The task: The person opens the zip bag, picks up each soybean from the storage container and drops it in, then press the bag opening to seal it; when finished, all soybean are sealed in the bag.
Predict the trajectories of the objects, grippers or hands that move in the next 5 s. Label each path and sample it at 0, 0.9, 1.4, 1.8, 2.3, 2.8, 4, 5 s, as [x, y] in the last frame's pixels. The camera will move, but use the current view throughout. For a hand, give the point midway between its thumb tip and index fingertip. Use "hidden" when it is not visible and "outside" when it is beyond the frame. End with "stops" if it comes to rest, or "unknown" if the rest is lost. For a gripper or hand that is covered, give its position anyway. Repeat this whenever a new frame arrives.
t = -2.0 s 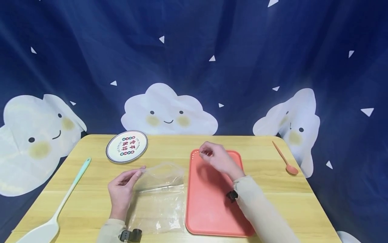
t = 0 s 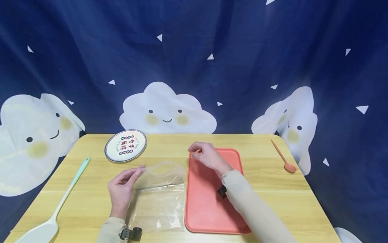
soybean: hidden hidden hidden [196, 155] [199, 154] [187, 155] hidden hidden
right hand: [188, 153] [190, 158] [191, 159] [194, 156] [197, 155] [186, 157] [161, 168] [194, 161]

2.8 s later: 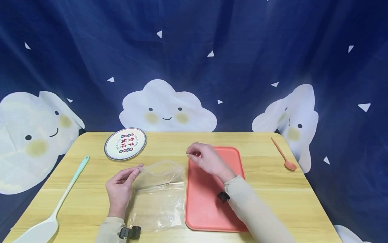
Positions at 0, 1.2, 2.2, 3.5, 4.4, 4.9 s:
right hand: [186, 156] [161, 166] [194, 159] [191, 157] [196, 158] [198, 162]

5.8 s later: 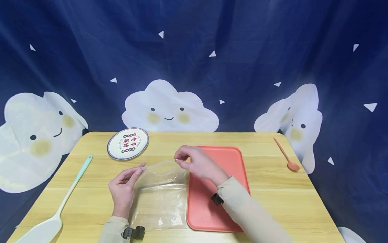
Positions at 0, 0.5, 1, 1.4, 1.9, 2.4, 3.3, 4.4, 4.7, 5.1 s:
soybean: hidden hidden hidden hidden hidden hidden [201, 153] [188, 159] [176, 162] [165, 168]
right hand: [174, 161] [162, 168] [185, 152] [195, 150] [193, 153] [193, 153] [200, 153] [187, 162] [175, 164] [164, 169]

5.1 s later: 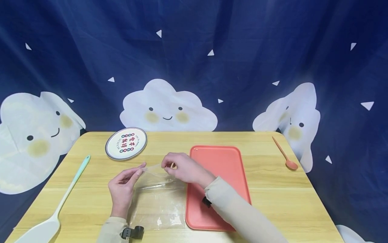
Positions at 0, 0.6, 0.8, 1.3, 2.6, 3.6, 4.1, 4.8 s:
soybean: hidden hidden hidden hidden [201, 153] [184, 162] [164, 167] hidden
right hand: [162, 169] [188, 153] [194, 151] [194, 151] [200, 153] [183, 164] [164, 169] [180, 155]

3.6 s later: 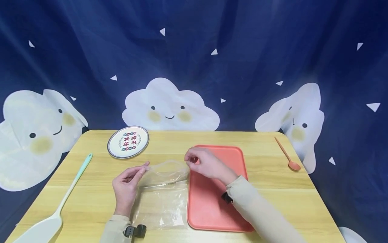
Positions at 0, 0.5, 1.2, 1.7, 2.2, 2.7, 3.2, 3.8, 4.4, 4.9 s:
soybean: [186, 161] [166, 167] hidden hidden hidden hidden hidden hidden hidden hidden
soybean: hidden [199, 148] [199, 148] [199, 148] [199, 150] [198, 152] [198, 153] [205, 153] [202, 151] [185, 159]
right hand: [185, 163] [166, 168] [182, 154] [196, 150] [194, 150] [193, 151] [196, 153] [204, 153] [201, 153] [183, 160]

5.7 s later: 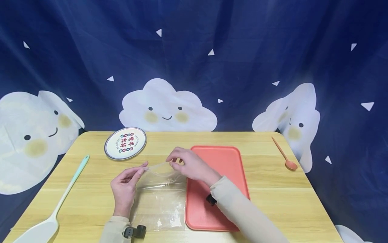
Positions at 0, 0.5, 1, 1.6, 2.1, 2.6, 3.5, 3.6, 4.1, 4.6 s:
clear plastic zip bag: [159, 196] [159, 196] [158, 195] [160, 183] [168, 173] [177, 184] [181, 187] [181, 187] [179, 187] [174, 189]
left hand: [140, 169] [139, 169] [137, 169] [128, 163] [130, 161] [145, 169] [151, 164] [151, 164] [156, 167] [152, 166]
right hand: [167, 163] [180, 166] [182, 169] [184, 159] [191, 153] [194, 151] [159, 164] [159, 164] [161, 166] [167, 164]

